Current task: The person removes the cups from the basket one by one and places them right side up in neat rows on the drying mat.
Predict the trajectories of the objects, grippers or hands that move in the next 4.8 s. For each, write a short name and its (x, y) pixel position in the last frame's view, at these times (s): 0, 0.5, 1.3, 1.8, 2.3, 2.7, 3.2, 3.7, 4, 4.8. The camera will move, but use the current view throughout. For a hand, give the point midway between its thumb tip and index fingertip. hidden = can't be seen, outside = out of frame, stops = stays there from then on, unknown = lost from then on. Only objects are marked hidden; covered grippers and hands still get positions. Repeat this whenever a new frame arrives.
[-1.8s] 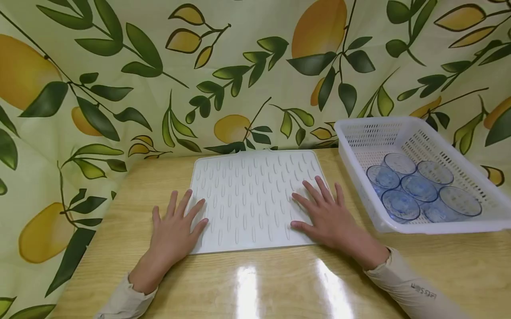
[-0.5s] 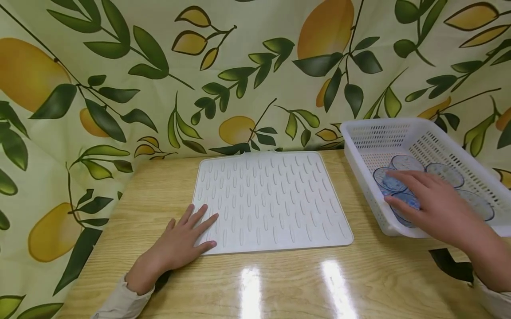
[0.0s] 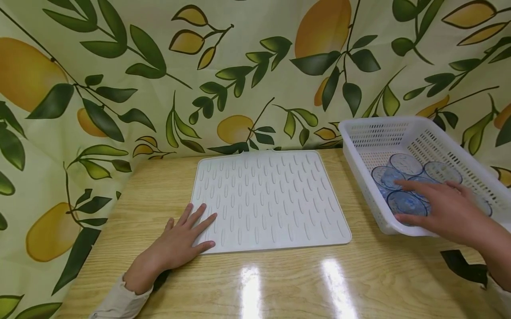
clear blue cup: (405, 206) (405, 207) (412, 191) (406, 184) (398, 185) (399, 184) (397, 185) (374, 186) (351, 186) (301, 187)
right hand: (402, 203) (404, 205) (411, 182) (421, 170) (396, 183) (398, 180) (397, 181) (376, 184) (349, 183) (297, 184)

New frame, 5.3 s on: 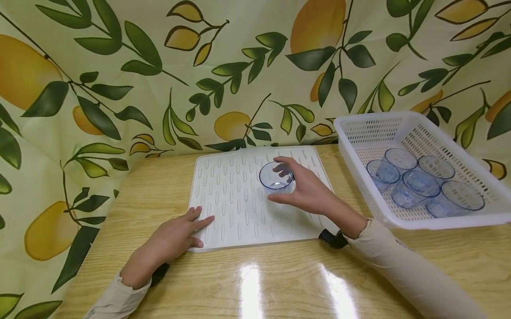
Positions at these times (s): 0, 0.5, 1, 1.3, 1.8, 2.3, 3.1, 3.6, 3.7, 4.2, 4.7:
clear blue cup: (276, 180) (264, 174) (250, 166) (243, 161) (234, 164) (226, 166) stops
right hand: (273, 178) (261, 170) (248, 162) (240, 157) (232, 161) (225, 164) (235, 164) (260, 179) (267, 180) (314, 172) (351, 169)

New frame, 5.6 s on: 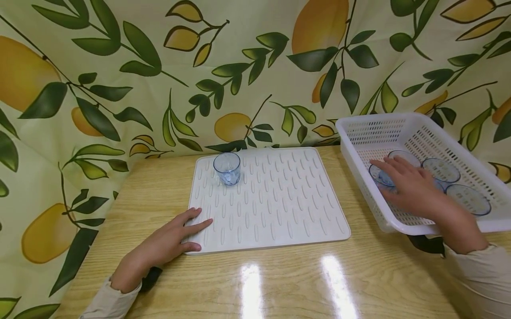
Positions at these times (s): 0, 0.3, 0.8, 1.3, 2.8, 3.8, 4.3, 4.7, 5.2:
clear blue cup: (382, 178) (382, 178) (387, 184) (388, 184) (390, 173) (395, 168) (395, 167) (387, 167) (364, 179)
right hand: (379, 176) (379, 180) (387, 184) (388, 186) (388, 173) (391, 164) (393, 163) (386, 162) (360, 174)

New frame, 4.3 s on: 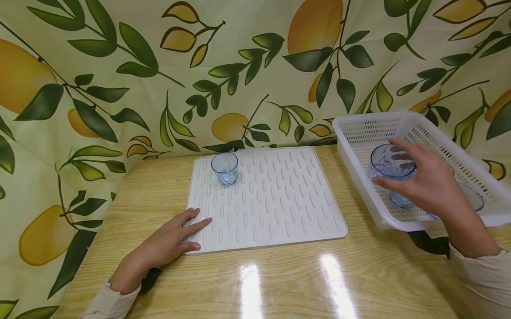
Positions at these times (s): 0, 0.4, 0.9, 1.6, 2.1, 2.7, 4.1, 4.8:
clear blue cup: (390, 165) (383, 165) (359, 177) (326, 189) (303, 182) (277, 169) (259, 165) (260, 165)
right hand: (388, 162) (381, 161) (356, 173) (321, 185) (296, 179) (273, 164) (257, 160) (258, 160)

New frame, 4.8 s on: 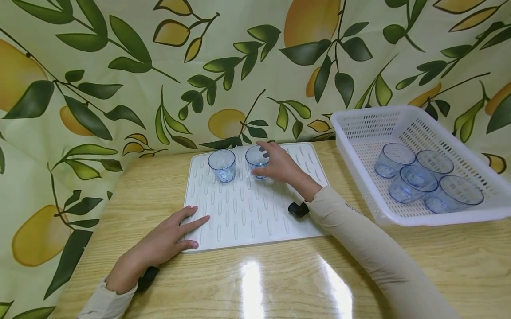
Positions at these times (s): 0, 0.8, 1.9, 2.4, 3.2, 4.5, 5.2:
right hand: (256, 157) (254, 157) (265, 152) (309, 148) (372, 164) (416, 179) (419, 186)

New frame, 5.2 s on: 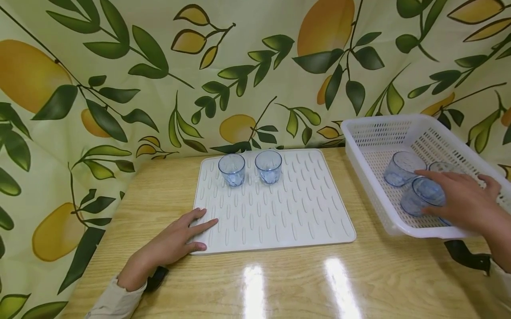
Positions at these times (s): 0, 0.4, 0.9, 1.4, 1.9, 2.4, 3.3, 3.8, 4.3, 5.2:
clear blue cup: (423, 197) (415, 200) (412, 201) (411, 199) (414, 195) (411, 191) (418, 188) (428, 187) (414, 187) (369, 181)
right hand: (430, 195) (414, 197) (409, 200) (406, 199) (409, 195) (407, 189) (417, 185) (426, 180) (411, 182) (365, 176)

